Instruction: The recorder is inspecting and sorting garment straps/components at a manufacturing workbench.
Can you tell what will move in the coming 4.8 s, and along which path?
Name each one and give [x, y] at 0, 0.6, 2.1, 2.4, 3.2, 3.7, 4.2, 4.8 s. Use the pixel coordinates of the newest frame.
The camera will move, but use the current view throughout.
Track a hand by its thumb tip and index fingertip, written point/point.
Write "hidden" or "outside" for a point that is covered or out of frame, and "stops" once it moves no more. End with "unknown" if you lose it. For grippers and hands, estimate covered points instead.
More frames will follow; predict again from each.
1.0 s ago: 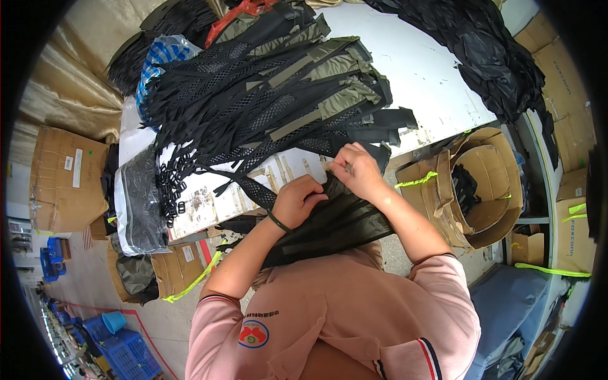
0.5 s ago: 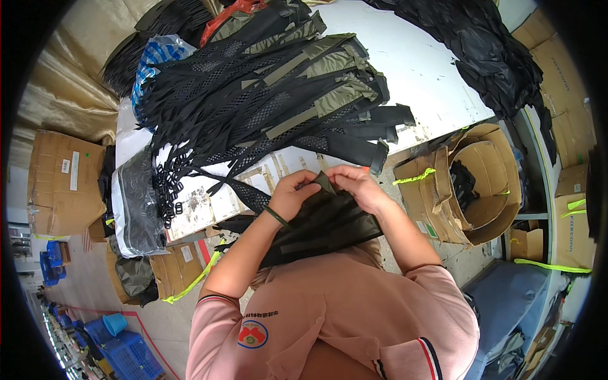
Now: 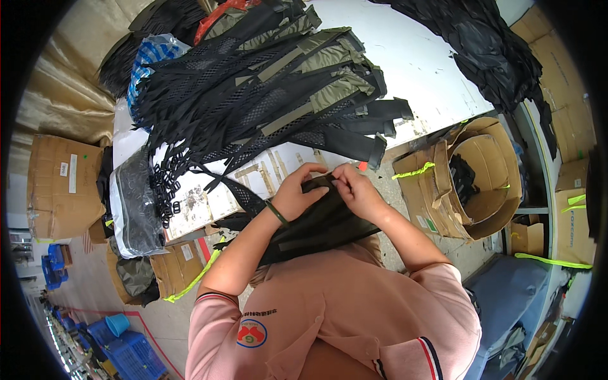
olive and black mesh strap: [302, 199] [316, 195] [312, 221] hidden hidden hidden hidden hidden
olive and black mesh strap: [289, 119] [289, 119] [290, 140] [273, 179] [285, 212] [295, 216] [302, 212] [315, 231]
left hand: [323, 186]/[325, 176] [293, 216]/[286, 210] [289, 216]/[286, 208] [314, 161]/[309, 151] [326, 204]/[317, 201] [310, 189]/[316, 183] [317, 189]/[317, 190] [313, 240]/[312, 221]
right hand: [338, 181]/[339, 180] [387, 169]/[390, 170] [360, 89]/[362, 83] [336, 154]/[334, 143] [331, 172]/[333, 174] [331, 204]/[321, 201] [341, 177]/[342, 168] [383, 160]/[397, 165]

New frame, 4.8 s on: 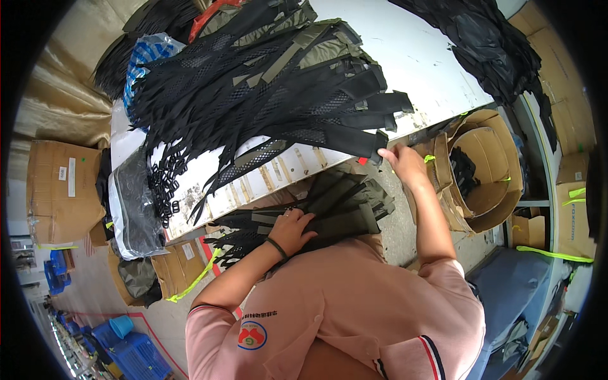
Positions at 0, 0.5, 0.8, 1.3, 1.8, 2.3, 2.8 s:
olive and black mesh strap: [310, 136] [299, 160] [290, 182] [290, 195] [292, 196] [303, 199] [317, 210]
left hand: [314, 236]/[312, 216] [333, 179]/[336, 161] [326, 182]/[325, 179] [332, 202]/[325, 198] [313, 183]/[318, 178] [317, 176]/[318, 182] [282, 242]/[271, 235]
right hand: [383, 153]/[397, 159] [340, 184]/[342, 179] [342, 175]/[339, 161] [339, 163]/[348, 172] [338, 199]/[331, 201] [343, 173]/[342, 162] [399, 183]/[397, 181]

